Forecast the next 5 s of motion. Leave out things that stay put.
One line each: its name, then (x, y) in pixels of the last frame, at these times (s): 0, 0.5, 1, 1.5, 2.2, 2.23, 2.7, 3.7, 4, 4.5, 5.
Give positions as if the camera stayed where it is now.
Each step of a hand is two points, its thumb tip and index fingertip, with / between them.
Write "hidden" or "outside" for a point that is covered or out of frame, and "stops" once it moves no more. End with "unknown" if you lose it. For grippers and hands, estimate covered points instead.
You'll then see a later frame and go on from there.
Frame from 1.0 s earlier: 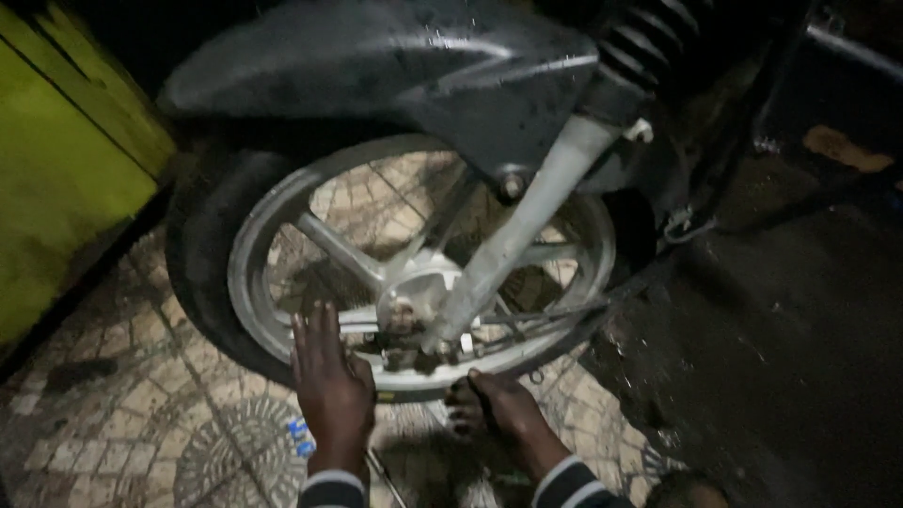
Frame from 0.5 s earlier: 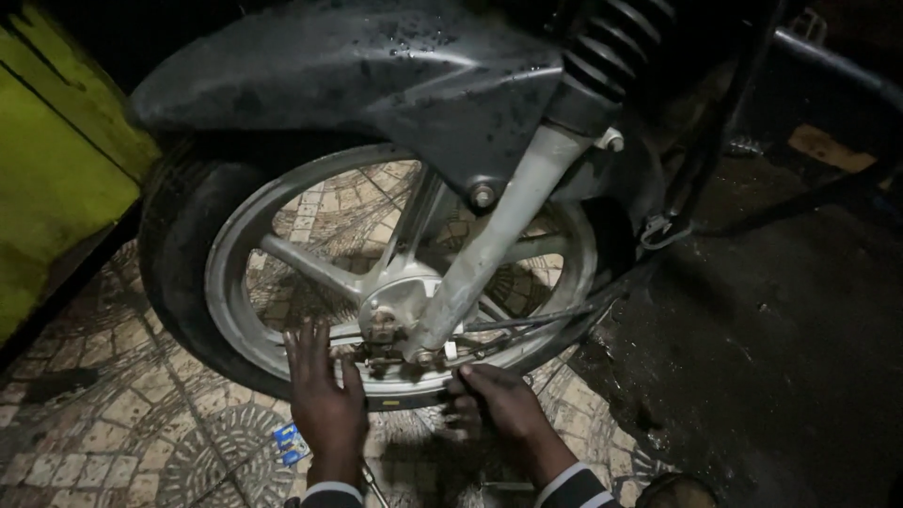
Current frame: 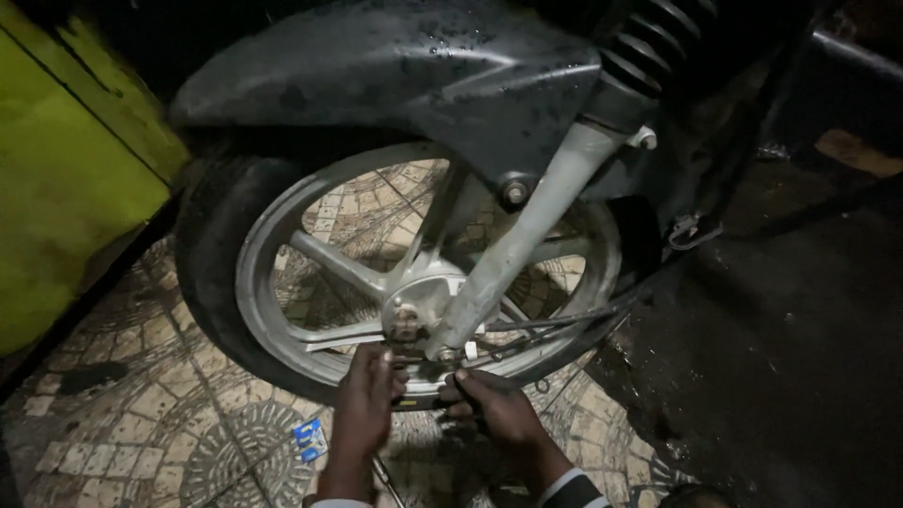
motorcycle wheel with silver spokes and black tire: (419, 277) (419, 277) (419, 277) (422, 270) (425, 255) (424, 254) (447, 268) stops
left hand: (388, 355)/(396, 363) (391, 353)/(396, 365) (382, 345)/(395, 370) (342, 341)/(340, 325) (413, 362)/(386, 335) (418, 367)/(392, 341) (438, 366)/(430, 355) (406, 346)/(399, 348) (407, 338)/(402, 375) (407, 337)/(411, 381) (407, 336)/(398, 376)
right hand: (459, 371)/(447, 380) (442, 384)/(431, 394) (428, 392)/(420, 411) (516, 296)/(511, 289) (518, 219)/(511, 236) (515, 216)/(511, 235) (526, 217)/(528, 232) (548, 243)/(542, 261) stops

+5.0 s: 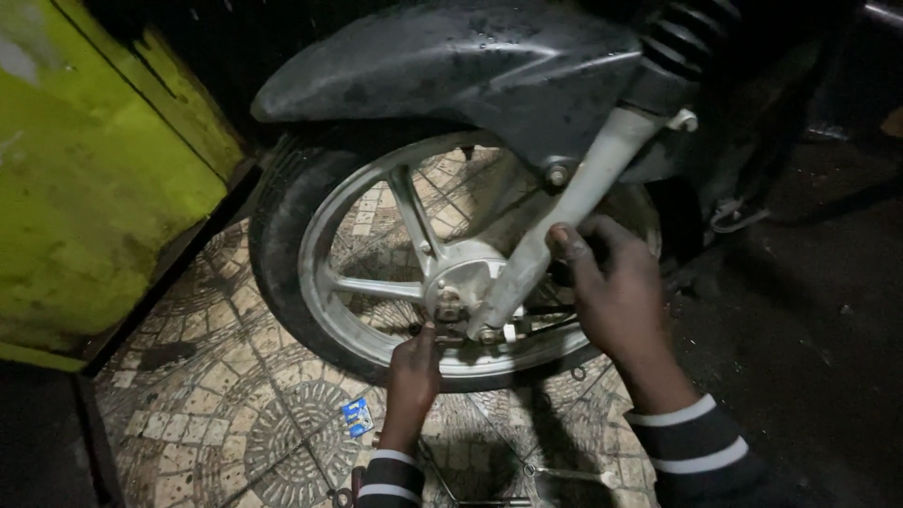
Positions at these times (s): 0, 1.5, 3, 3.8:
left hand: (429, 325)/(420, 364) (391, 319)/(384, 284) (424, 336)/(437, 346) (422, 325)/(440, 347)

